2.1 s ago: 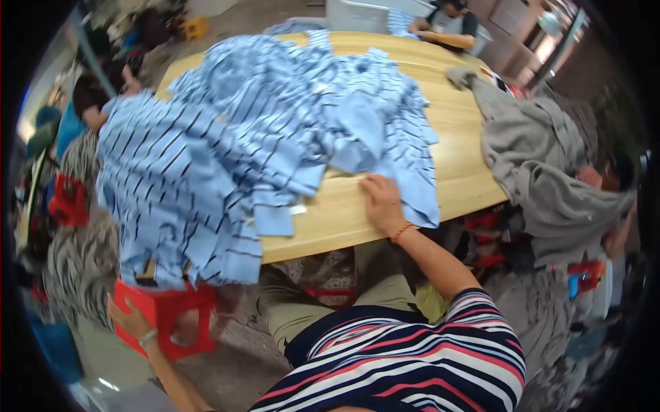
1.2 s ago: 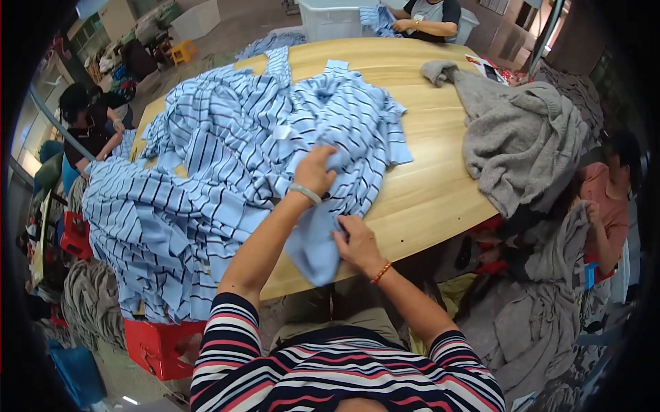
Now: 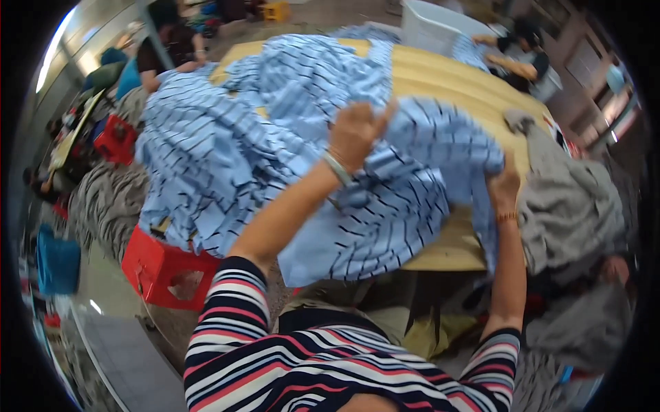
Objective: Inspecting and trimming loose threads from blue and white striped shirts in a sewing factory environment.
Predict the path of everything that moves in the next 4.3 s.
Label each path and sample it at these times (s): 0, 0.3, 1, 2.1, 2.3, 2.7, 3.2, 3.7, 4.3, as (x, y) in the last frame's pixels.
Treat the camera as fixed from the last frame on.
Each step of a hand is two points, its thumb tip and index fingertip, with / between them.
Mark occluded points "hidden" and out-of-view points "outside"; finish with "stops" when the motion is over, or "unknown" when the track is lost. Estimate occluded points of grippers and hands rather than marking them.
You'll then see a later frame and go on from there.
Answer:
light blue striped button shirt: (428, 144) (416, 182) (410, 209) (387, 210) (368, 197) (377, 204) (376, 218) (392, 210) (384, 216)
left hand: (373, 127)/(397, 107) (330, 218)/(356, 191) (309, 253)/(317, 249) (293, 159)/(305, 148) (276, 155)/(283, 130) (350, 244)/(358, 217) (312, 255)/(325, 224) (381, 234)/(385, 216) (371, 246)/(382, 238)
right hand: (491, 168)/(501, 153) (473, 224)/(478, 202) (517, 172)/(511, 163) (448, 213)/(445, 196) (437, 185)/(435, 158) (437, 169)/(434, 164) (447, 237)/(445, 229) (396, 232)/(397, 227) (396, 249)/(397, 244)

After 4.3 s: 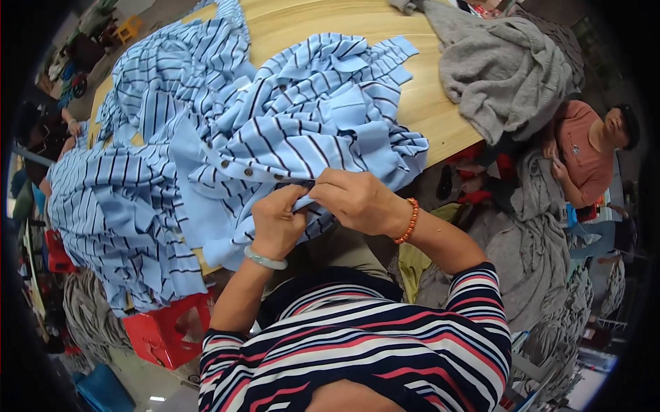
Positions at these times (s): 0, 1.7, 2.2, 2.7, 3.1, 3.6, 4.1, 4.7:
light blue striped button shirt: (299, 165) (326, 152) (291, 158) (294, 160) (293, 159) (292, 164) (285, 165) (308, 155)
left hand: (300, 207)/(305, 192) (291, 190)/(286, 197) (301, 194)/(303, 199) (297, 188)/(296, 196) (298, 192)/(296, 200) (282, 222)/(280, 218) (285, 226)/(285, 217) (279, 197)/(285, 193)
right hand: (322, 200)/(320, 195) (310, 196)/(312, 189) (329, 192)/(315, 182) (323, 194)/(313, 186) (318, 192)/(313, 187) (324, 187)/(324, 182) (298, 219)/(296, 214) (301, 223)/(296, 216)

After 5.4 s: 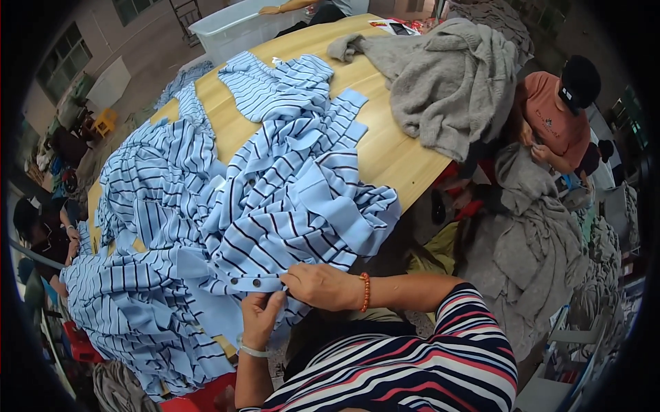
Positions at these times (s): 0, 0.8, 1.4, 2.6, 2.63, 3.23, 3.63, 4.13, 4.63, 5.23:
light blue striped button shirt: (284, 237) (278, 248) (271, 259) (282, 259) (283, 254) (286, 248) (285, 255) (278, 260) (278, 258) (275, 266)
left hand: (282, 295)/(282, 287) (284, 285)/(280, 293) (278, 320)/(275, 314) (274, 309)/(276, 305) (274, 308)/(276, 305) (279, 314)/(273, 318) (277, 310)/(272, 322) (280, 306)/(274, 315) (281, 312)/(275, 316) (277, 335)/(275, 328)
right hand: (296, 290)/(292, 283) (304, 285)/(297, 281) (279, 309)/(270, 305) (290, 314)/(285, 308) (290, 313)/(285, 307) (293, 310)/(290, 305) (300, 308)/(291, 306) (300, 298)/(289, 298) (290, 304)/(291, 297) (285, 326)/(277, 324)

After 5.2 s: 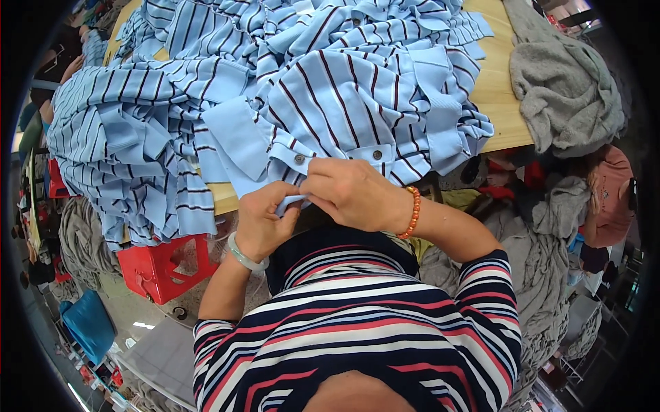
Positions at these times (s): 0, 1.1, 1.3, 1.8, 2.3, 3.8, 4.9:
light blue striped button shirt: (340, 118) (352, 118) (353, 111) (353, 106) (350, 109) (334, 121) (332, 124)
left hand: (296, 203)/(299, 194) (302, 182)/(306, 176) (304, 175)/(308, 172) (306, 176)/(303, 182) (307, 172)/(297, 185) (296, 204)/(294, 197) (292, 207)/(294, 196)
right hand: (316, 196)/(309, 189) (320, 197)/(314, 184) (322, 190)/(313, 168) (329, 182)/(324, 172) (331, 171)/(320, 161) (316, 182)/(302, 171) (312, 209)/(310, 203)

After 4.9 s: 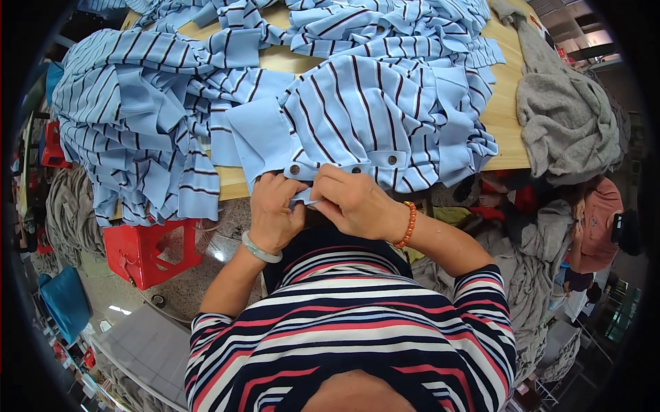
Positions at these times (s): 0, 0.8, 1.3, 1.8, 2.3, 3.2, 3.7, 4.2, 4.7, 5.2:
light blue striped button shirt: (351, 124) (368, 121) (375, 112) (382, 116) (382, 109) (352, 135) (481, 239) (473, 236) hidden hidden
left hand: (298, 201)/(303, 190) (283, 162)/(289, 165) (297, 171)/(299, 171) (301, 181)/(298, 176) (301, 172)/(301, 172) (217, 229)/(222, 176) (453, 250)/(480, 212) (413, 201)/(420, 158) (326, 169)/(314, 133) (315, 156)/(317, 125)
right hand: (322, 204)/(321, 197) (309, 206)/(309, 196) (315, 189)/(313, 177) (311, 183)/(313, 175) (316, 184)/(318, 174) (365, 151)/(369, 104) (475, 292)/(550, 221) (485, 262)/(504, 235) unknown

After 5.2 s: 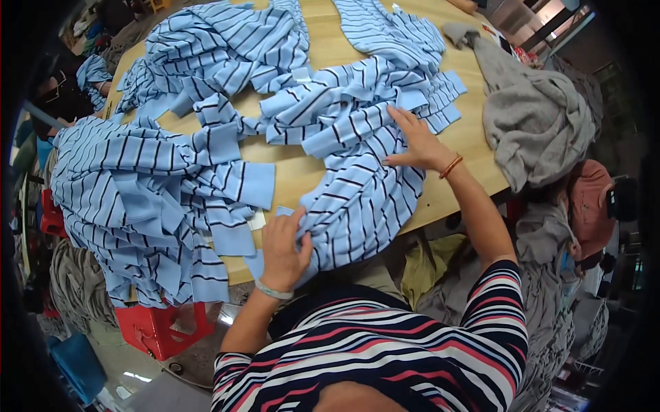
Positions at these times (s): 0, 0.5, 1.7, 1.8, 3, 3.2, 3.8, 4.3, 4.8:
light blue striped button shirt: (361, 201) (369, 131) (350, 193) (351, 193) (368, 202) (359, 191) (379, 202) (372, 201) (356, 201)
left hand: (305, 239)/(302, 213) (222, 203)/(222, 194) (349, 232)/(345, 210) (368, 226)/(365, 208) (362, 234)/(366, 223) (351, 219)/(354, 216) (346, 214)/(347, 217) (354, 238)/(349, 227) (355, 230)/(341, 233)
right hand: (393, 146)/(394, 103) (482, 110)/(477, 95) (372, 207)/(359, 194) (377, 212)/(365, 197) (375, 226)/(374, 219) (375, 230)/(375, 223) (366, 232)/(367, 224) stops

